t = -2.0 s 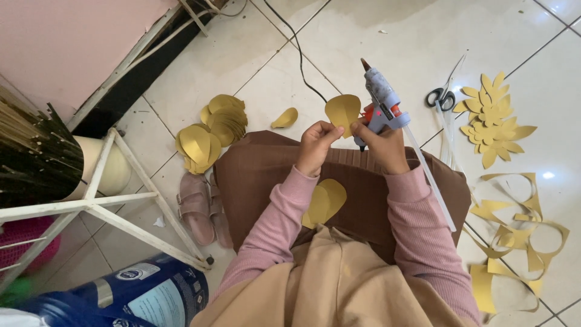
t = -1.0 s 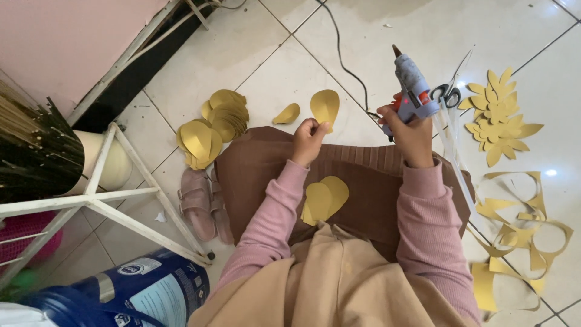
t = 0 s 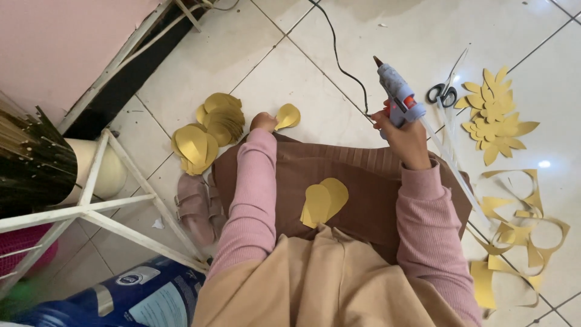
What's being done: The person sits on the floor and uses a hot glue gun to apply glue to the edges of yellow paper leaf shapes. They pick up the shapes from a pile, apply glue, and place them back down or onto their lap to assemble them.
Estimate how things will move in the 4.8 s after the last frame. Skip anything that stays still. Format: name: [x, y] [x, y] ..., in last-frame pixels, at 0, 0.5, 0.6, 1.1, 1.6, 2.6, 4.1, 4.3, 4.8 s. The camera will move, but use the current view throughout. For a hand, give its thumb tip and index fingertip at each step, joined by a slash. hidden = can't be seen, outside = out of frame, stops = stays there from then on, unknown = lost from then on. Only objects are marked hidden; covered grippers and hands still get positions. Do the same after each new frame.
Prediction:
lavender hot glue gun: [399, 94] [412, 87] [421, 85] [445, 92] [442, 87] [361, 113] [348, 131] [352, 126] [363, 111]
yellow paper petal: [288, 116] [317, 125] [316, 127] [317, 133] [317, 133] [317, 133] [317, 133] [317, 133] hidden
yellow paper petal: [317, 203] [317, 203] [317, 203] [318, 205] [319, 204] [323, 130] [292, 110] [291, 111] [331, 126]
left hand: [278, 122]/[274, 122] [308, 133]/[302, 130] [308, 135]/[298, 125] [317, 202]/[316, 183] [316, 197]/[308, 193] [321, 129]/[314, 123] [291, 114]/[285, 108] [290, 115]/[285, 111] [329, 132]/[325, 132]
right hand: [376, 118]/[383, 107] [387, 110]/[395, 99] [392, 106]/[402, 95] [419, 96]/[426, 93] [413, 98]/[425, 94] [333, 141]/[341, 131] [339, 143]/[355, 141] [341, 136]/[360, 137] [341, 137]/[346, 123]

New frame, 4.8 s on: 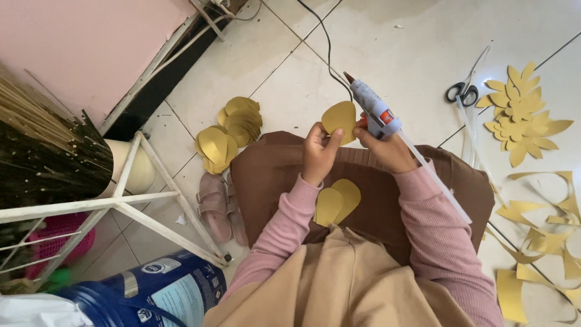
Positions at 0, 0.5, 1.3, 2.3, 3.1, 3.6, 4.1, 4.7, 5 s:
lavender hot glue gun: [374, 108] [382, 107] [379, 103] [405, 88] [406, 87] [406, 82] [409, 85] [412, 84] [414, 83]
yellow paper petal: [340, 121] [340, 126] [341, 122] [332, 125] [338, 133] stops
yellow paper petal: [328, 206] [328, 206] [328, 206] [328, 206] [337, 208] [344, 209] [335, 205] stops
left hand: [339, 128]/[335, 129] [346, 136]/[342, 131] [348, 130]/[342, 121] [327, 131]/[323, 126] [344, 189]/[342, 181] [346, 190]/[342, 188] [326, 202]/[326, 180] [327, 196]/[324, 187] [323, 194]/[324, 190]
right hand: [352, 133]/[357, 120] [353, 131]/[361, 120] [358, 126]/[361, 118] [383, 107]/[391, 102] [390, 105]/[391, 104] [391, 100]/[393, 94] [392, 102]/[396, 100] stops

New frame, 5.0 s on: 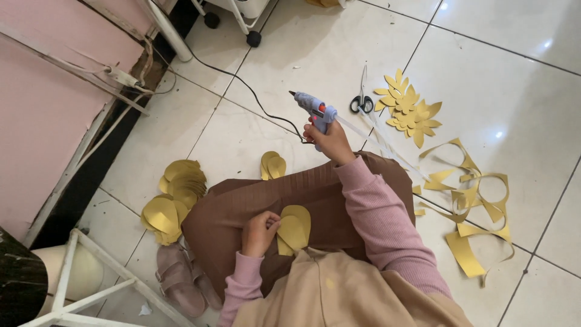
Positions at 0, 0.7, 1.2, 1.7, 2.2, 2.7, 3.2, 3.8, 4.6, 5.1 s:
lavender hot glue gun: [315, 108] [311, 114] [304, 120] [293, 143] [288, 151] [290, 149] [299, 128] stops
yellow paper petal: [291, 231] [287, 189] [279, 153] [232, 143] [232, 143] [233, 142] [258, 145] [275, 144] [276, 147] [278, 151]
left hand: [279, 225]/[279, 222] [275, 173]/[271, 168] [273, 148]/[263, 139] [241, 151]/[242, 147] [239, 152]/[242, 148] [241, 153]/[243, 148] [263, 156]/[264, 154] [275, 160]/[273, 160] [277, 160]/[277, 162] [281, 161]/[279, 162]
right hand: [305, 126]/[309, 122] [301, 131]/[303, 127] [289, 149]/[293, 134] [288, 154]/[292, 148] [285, 163]/[296, 155] [286, 161]/[300, 155] [284, 150]/[290, 139] [289, 154]/[295, 152] [284, 153]/[293, 153] [287, 156]/[291, 142]

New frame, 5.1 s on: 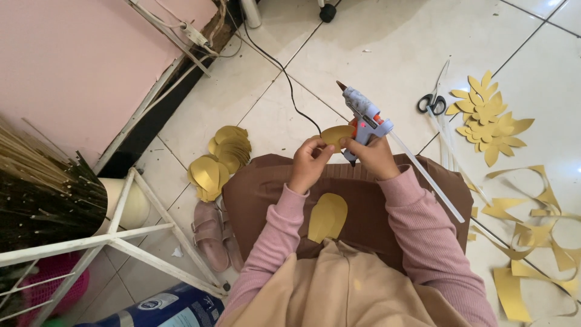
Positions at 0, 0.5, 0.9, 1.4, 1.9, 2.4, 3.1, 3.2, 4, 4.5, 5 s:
lavender hot glue gun: [365, 114] [378, 108] [380, 105] [376, 109] [380, 108] [356, 124] [335, 152] [336, 152] [336, 151] [345, 129] [348, 129]
yellow paper petal: [338, 137] [342, 142] [324, 150] [324, 154] [324, 154] [324, 154] [324, 154] [324, 154] [324, 154] [324, 154] hidden
yellow paper petal: [322, 221] [322, 221] [322, 221] [324, 219] [321, 222] [291, 153] [275, 140] [275, 140] [278, 142] [300, 154] [316, 153]
left hand: [333, 147]/[330, 148] [335, 157]/[331, 160] [323, 162]/[310, 150] [323, 217]/[316, 206] [314, 214]/[311, 216] [275, 158]/[277, 151] [257, 150]/[260, 140] [258, 149]/[260, 140] [260, 151]/[263, 140] [287, 157]/[287, 148] [310, 158]/[302, 148]
right hand: [341, 143]/[348, 129] [348, 132]/[358, 121] [358, 128]/[367, 120] [361, 126]/[365, 120] [363, 127]/[367, 122] [337, 139]/[345, 130] [331, 161]/[342, 153] [331, 160]/[341, 154] [332, 161]/[345, 156] [332, 143]/[336, 137] [331, 157]/[334, 140]

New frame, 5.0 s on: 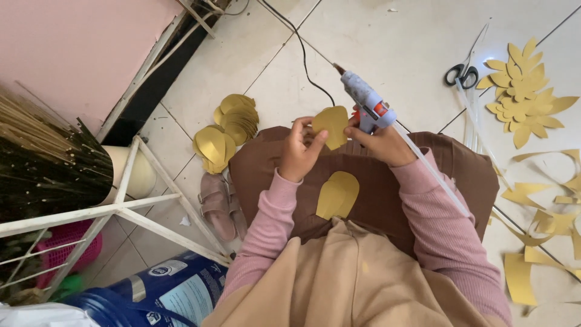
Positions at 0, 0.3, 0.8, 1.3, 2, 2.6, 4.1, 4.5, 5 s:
lavender hot glue gun: [367, 100] [377, 95] [373, 96] [373, 95] [398, 87] [398, 85] [395, 90] [393, 88] [391, 91]
yellow paper petal: [330, 126] [337, 116] [341, 121] [339, 115] [341, 119] [336, 126] stops
yellow paper petal: [337, 196] [337, 196] [337, 196] [337, 196] [337, 196] [337, 196] [340, 196] [331, 179] [332, 177]
left hand: [324, 132]/[315, 120] [331, 135]/[328, 134] [338, 134]/[330, 136] [337, 133]/[332, 140] [334, 134]/[330, 135] [319, 135]/[318, 133] [328, 204]/[321, 200] [327, 181]/[313, 186] [322, 178]/[327, 167]
right hand: [346, 131]/[350, 112] [353, 123]/[359, 107] [346, 131]/[356, 111] [347, 130]/[358, 108] [368, 105]/[383, 93] [375, 103]/[389, 91] [376, 102]/[390, 95] [375, 107]/[388, 99] [373, 106]/[386, 98]

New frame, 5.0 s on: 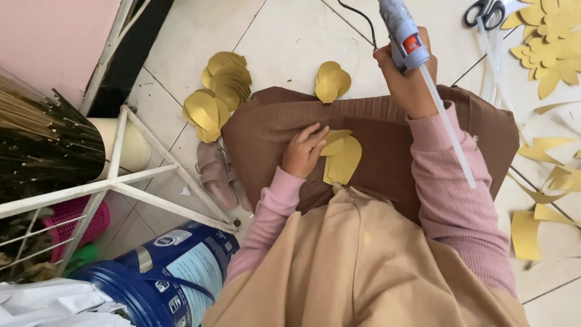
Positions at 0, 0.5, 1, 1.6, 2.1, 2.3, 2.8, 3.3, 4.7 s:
lavender hot glue gun: [402, 33] [402, 31] [405, 29] [353, 71] [356, 70] [357, 71] [359, 70] [372, 56] [400, 25]
yellow paper petal: [333, 140] [330, 147] [297, 133] [290, 39] [307, 34] [306, 34] [304, 31] [302, 34] [352, 48]
left hand: [322, 141]/[327, 129] [326, 144]/[308, 153] [296, 129]/[291, 131] [283, 45]/[285, 40] [300, 42]/[301, 32] [300, 43]/[301, 33] [296, 41]/[297, 32] [295, 42]/[297, 33] [341, 58]/[334, 40]
right hand: [380, 53]/[396, 42] [379, 53]/[397, 41] [383, 50]/[399, 39] [350, 88]/[360, 73] [349, 87]/[368, 79] [350, 86]/[369, 78] [349, 85]/[369, 74] [353, 69]/[367, 70] [359, 64]/[371, 61]

